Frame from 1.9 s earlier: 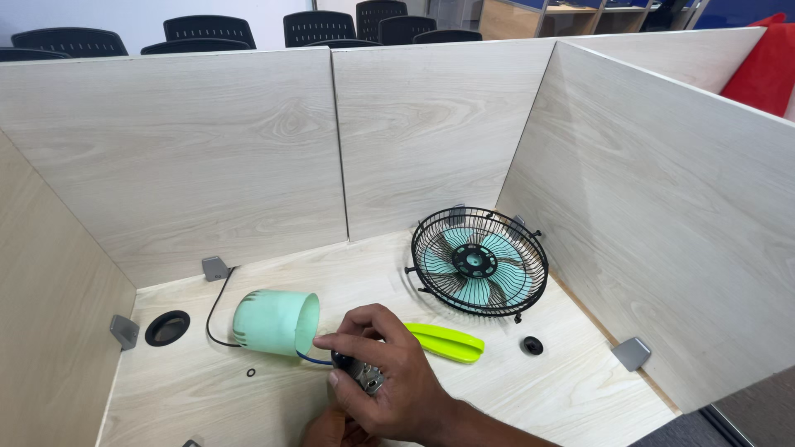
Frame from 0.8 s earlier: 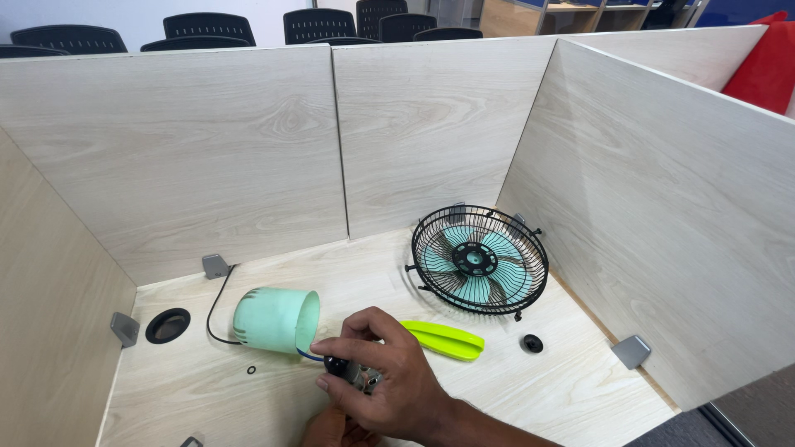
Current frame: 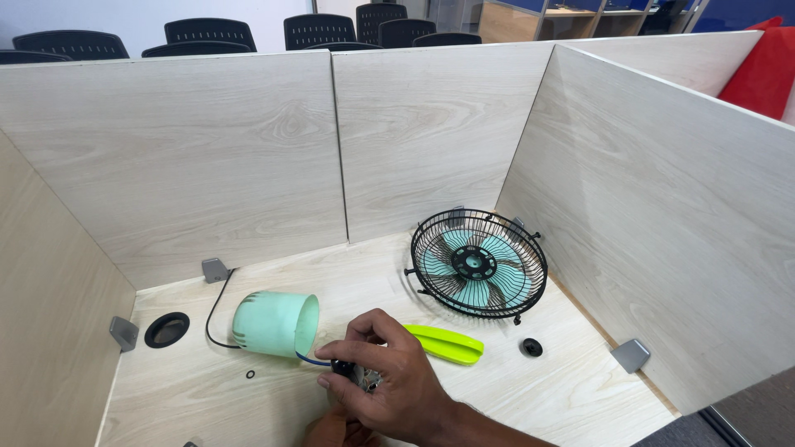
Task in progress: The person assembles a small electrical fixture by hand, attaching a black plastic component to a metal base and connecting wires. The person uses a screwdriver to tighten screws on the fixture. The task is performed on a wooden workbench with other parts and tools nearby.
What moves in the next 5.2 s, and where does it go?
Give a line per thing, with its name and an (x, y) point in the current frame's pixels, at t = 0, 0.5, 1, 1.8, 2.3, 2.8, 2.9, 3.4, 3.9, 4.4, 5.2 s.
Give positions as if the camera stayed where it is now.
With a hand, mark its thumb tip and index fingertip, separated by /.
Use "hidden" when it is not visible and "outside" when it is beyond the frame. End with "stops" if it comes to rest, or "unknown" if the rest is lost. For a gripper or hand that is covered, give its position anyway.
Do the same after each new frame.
black-handled screwdriver: (342, 369) (348, 365) (345, 363) (350, 360) (354, 366) (356, 362) stops
left hand: (357, 390)/(372, 397) (356, 390)/(373, 393) (345, 383)/(371, 394) (346, 385)/(373, 399) (347, 383)/(372, 400) (347, 383)/(369, 397) (349, 386)/(369, 392) (352, 391)/(366, 386) (350, 389)/(368, 389) (362, 399)/(365, 381) (355, 391)/(365, 383)
right hand: (323, 388)/(319, 356) (329, 386)/(326, 353) (336, 386)/(326, 348) (345, 381)/(330, 344) (344, 382)/(330, 346) (345, 381)/(335, 346) (351, 380)/(335, 344) (354, 378)/(334, 345) (347, 375)/(334, 340) stops

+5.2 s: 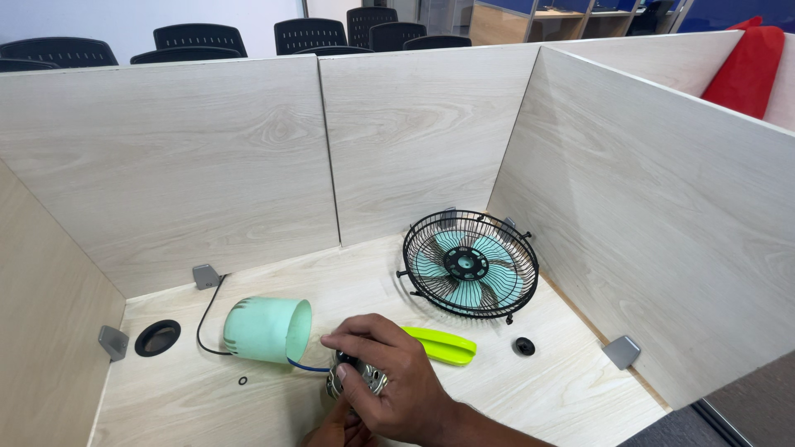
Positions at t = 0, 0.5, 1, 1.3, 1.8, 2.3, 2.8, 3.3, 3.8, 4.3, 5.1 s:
right hand: (339, 377)/(323, 344) (323, 392)/(312, 355) (336, 375)/(321, 348) (334, 377)/(324, 344) (342, 375)/(321, 343) (347, 373)/(324, 340) (337, 379)/(322, 347) (341, 382)/(324, 349) (335, 387)/(327, 351) stops

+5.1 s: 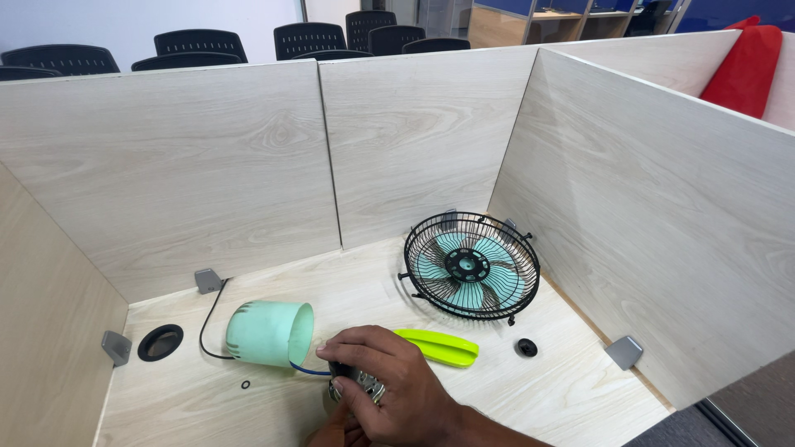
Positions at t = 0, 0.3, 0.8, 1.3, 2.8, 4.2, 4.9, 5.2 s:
black-handled screwdriver: (340, 369) (340, 365) (336, 368) (345, 361) (348, 366) (356, 368) (361, 360) (362, 360)
left hand: (349, 394)/(366, 391) (348, 395)/(367, 390) (347, 392)/(367, 391) (346, 388)/(367, 394) (354, 378)/(359, 394) (349, 378)/(357, 390) (352, 389)/(357, 394) (351, 390)/(358, 394)
right hand: (340, 388)/(324, 355) (336, 386)/(323, 352) (338, 392)/(320, 352) (341, 384)/(331, 346) (350, 389)/(328, 352) (351, 390)/(335, 347) (368, 376)/(335, 357) (366, 379)/(342, 359)

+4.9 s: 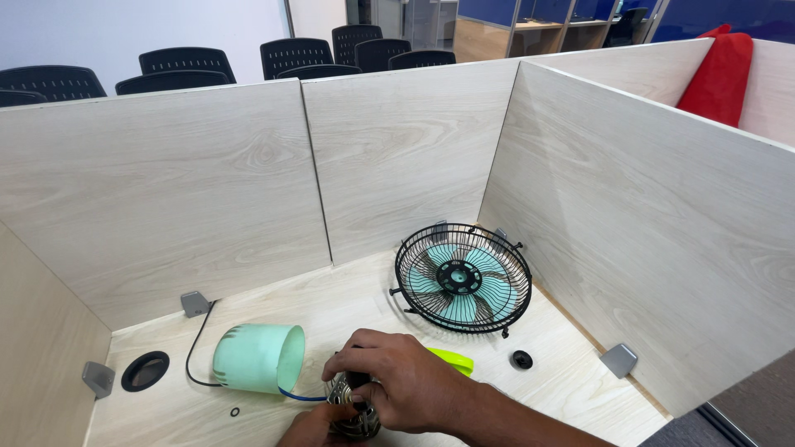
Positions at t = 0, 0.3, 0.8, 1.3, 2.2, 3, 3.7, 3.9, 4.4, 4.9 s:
black-handled screwdriver: (356, 380) (358, 380) (367, 375) (373, 375) (377, 376) (382, 379) (411, 369) (429, 404) (434, 425) (399, 372)
left hand: (348, 406)/(355, 411) (348, 408)/(355, 411) (352, 405)/(358, 412) (357, 403)/(362, 411) (358, 401)/(359, 409) (359, 400)/(337, 415) (341, 398)/(304, 412) (334, 391)/(299, 407) (367, 405)/(329, 405) (341, 410)/(314, 403)
right hand: (364, 396)/(330, 378) (363, 399)/(337, 380) (365, 393)/(349, 369) (369, 387)/(357, 364) (365, 397)/(356, 367) (373, 397)/(363, 364) (411, 335)/(437, 303) (416, 356)/(430, 332) (404, 386)/(400, 345) (407, 385)/(402, 352)

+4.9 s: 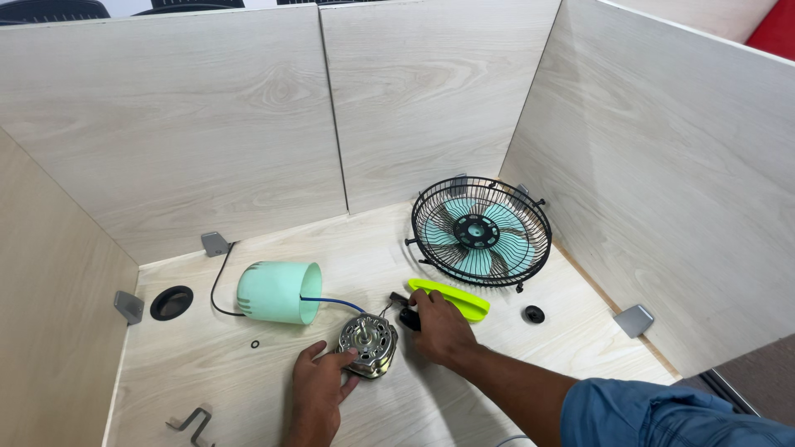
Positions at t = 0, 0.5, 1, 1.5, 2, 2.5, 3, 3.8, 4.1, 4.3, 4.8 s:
black-handled screwdriver: (410, 320) (432, 330) (454, 340) stops
metal fan motor: (368, 344) (365, 341) (363, 342) (363, 344) (351, 347) stops
mint green plastic motor housing: (280, 293) (280, 293) (287, 277) (350, 273) (353, 265) stops
small metal screw: hidden hidden hidden hidden hidden (211, 444) outside (348, 395) (358, 393) (354, 385) (350, 389)
left hand: (352, 353)/(326, 345) (326, 336)/(274, 334) (310, 296)/(241, 270) (324, 291)/(325, 242) (296, 315)/(280, 287) outside/(203, 429) outside (339, 404)/(337, 413) (354, 395)/(360, 404) (350, 392)/(356, 394) (345, 406)/(351, 399)
right hand: (416, 334)/(414, 302) (379, 362)/(361, 300) (372, 372)/(357, 312) (368, 369)/(361, 310) (352, 388)/(360, 310) (344, 385)/(362, 308) (387, 372)/(368, 309) (364, 411)/(359, 388) (360, 396)/(355, 385) (357, 386)/(355, 379) (352, 383)/(353, 380)

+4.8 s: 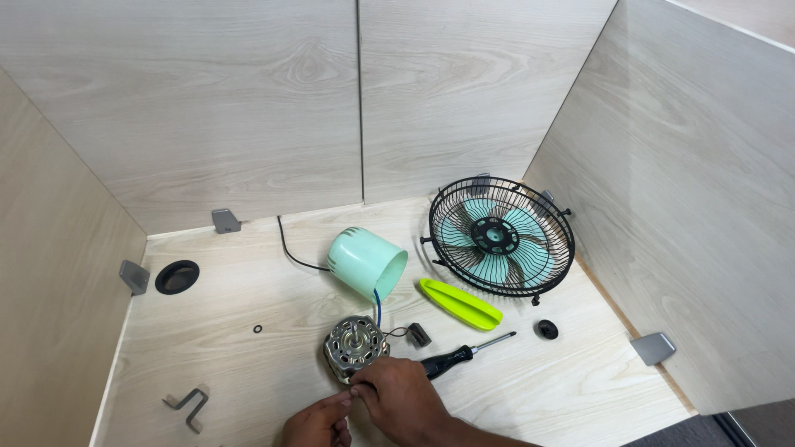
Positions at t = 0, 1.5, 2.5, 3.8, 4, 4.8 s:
left hand: (346, 406)/(352, 398) (206, 445)/(196, 446) (361, 406)/(359, 398) (343, 380)/(353, 388) stops

